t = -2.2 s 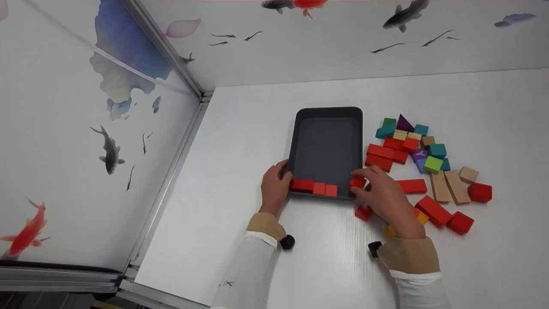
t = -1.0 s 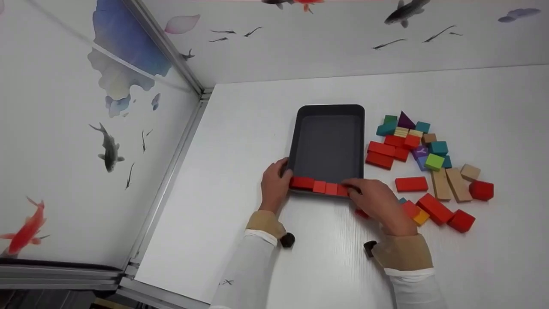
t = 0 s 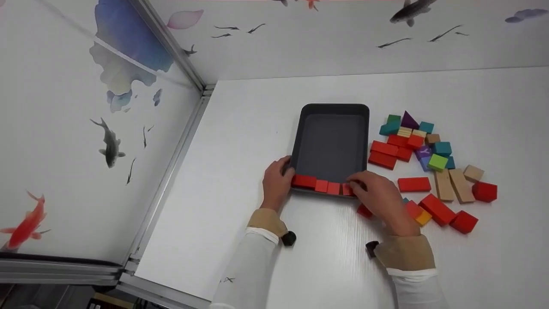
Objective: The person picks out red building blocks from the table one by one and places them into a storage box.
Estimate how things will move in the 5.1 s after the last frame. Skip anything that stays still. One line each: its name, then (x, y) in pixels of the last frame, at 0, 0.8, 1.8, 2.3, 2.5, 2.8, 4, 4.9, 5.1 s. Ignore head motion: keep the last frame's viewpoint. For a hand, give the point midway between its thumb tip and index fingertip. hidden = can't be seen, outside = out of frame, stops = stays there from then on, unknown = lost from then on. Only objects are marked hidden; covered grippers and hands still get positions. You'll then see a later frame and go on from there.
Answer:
red rectangular block: (414, 185) (414, 185) (414, 185) (414, 185) (410, 184) (411, 184) (371, 166) (351, 171) (351, 172)
right hand: (351, 187) (347, 190) (376, 173) (406, 180) (405, 185) (410, 188) (373, 171) (354, 174) (354, 176)

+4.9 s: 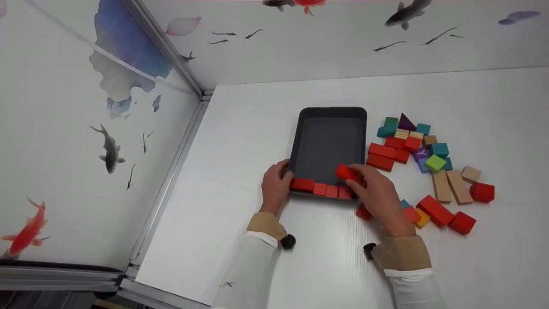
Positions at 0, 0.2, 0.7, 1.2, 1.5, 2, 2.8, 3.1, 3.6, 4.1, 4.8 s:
red rectangular block: (347, 173) (348, 174) (347, 177) (346, 181) (346, 183) (340, 184) stops
right hand: (352, 177) (352, 178) (351, 181) (351, 186) (353, 187) (350, 187) (363, 174) (376, 170) (385, 170) (405, 173) (378, 176)

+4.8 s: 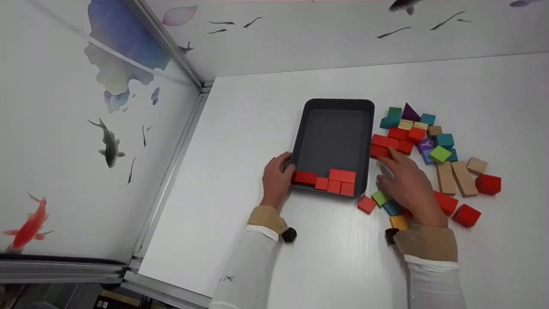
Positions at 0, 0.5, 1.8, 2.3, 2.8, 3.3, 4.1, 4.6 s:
red rectangular block: (380, 152) (381, 157) (383, 167) (382, 168) (385, 169) (386, 159) (365, 166) (358, 169)
right hand: (381, 168) (378, 176) (386, 167) (383, 170) (389, 171) (389, 161) (366, 168) (360, 172)

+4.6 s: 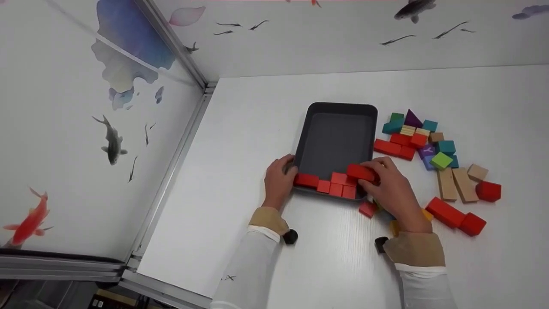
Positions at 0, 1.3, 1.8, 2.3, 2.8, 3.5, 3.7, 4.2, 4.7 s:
red rectangular block: (361, 173) (355, 172) stops
right hand: (362, 176) (360, 174) (358, 177) (354, 182) (352, 181) (378, 166) (386, 168) (389, 166) (389, 171)

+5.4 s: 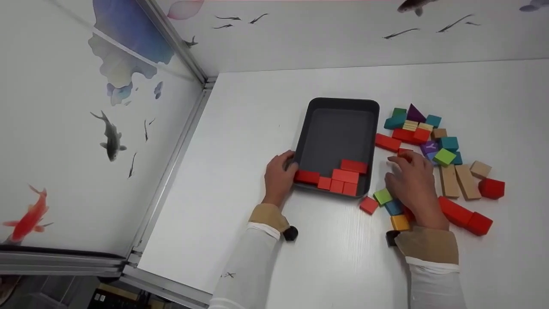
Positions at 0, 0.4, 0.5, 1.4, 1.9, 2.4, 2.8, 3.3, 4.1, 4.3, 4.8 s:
small red cube block: (405, 153) (406, 152) (406, 152) (406, 150) (406, 149) (406, 148) (396, 168) (396, 169) (369, 161) (356, 166) (339, 173)
right hand: (390, 168) (393, 165) (394, 164) (389, 168) (391, 165) (392, 161) (391, 172) (391, 167) (367, 161) (352, 164) (339, 175)

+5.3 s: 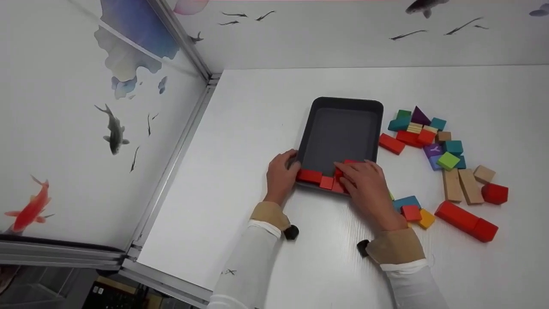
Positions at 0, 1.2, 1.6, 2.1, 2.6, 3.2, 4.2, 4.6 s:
small red cube block: (339, 173) (332, 175) (329, 172) (327, 174) (326, 172) (326, 171) (325, 176) hidden
right hand: (340, 175) (340, 178) (338, 178) (334, 177) stops

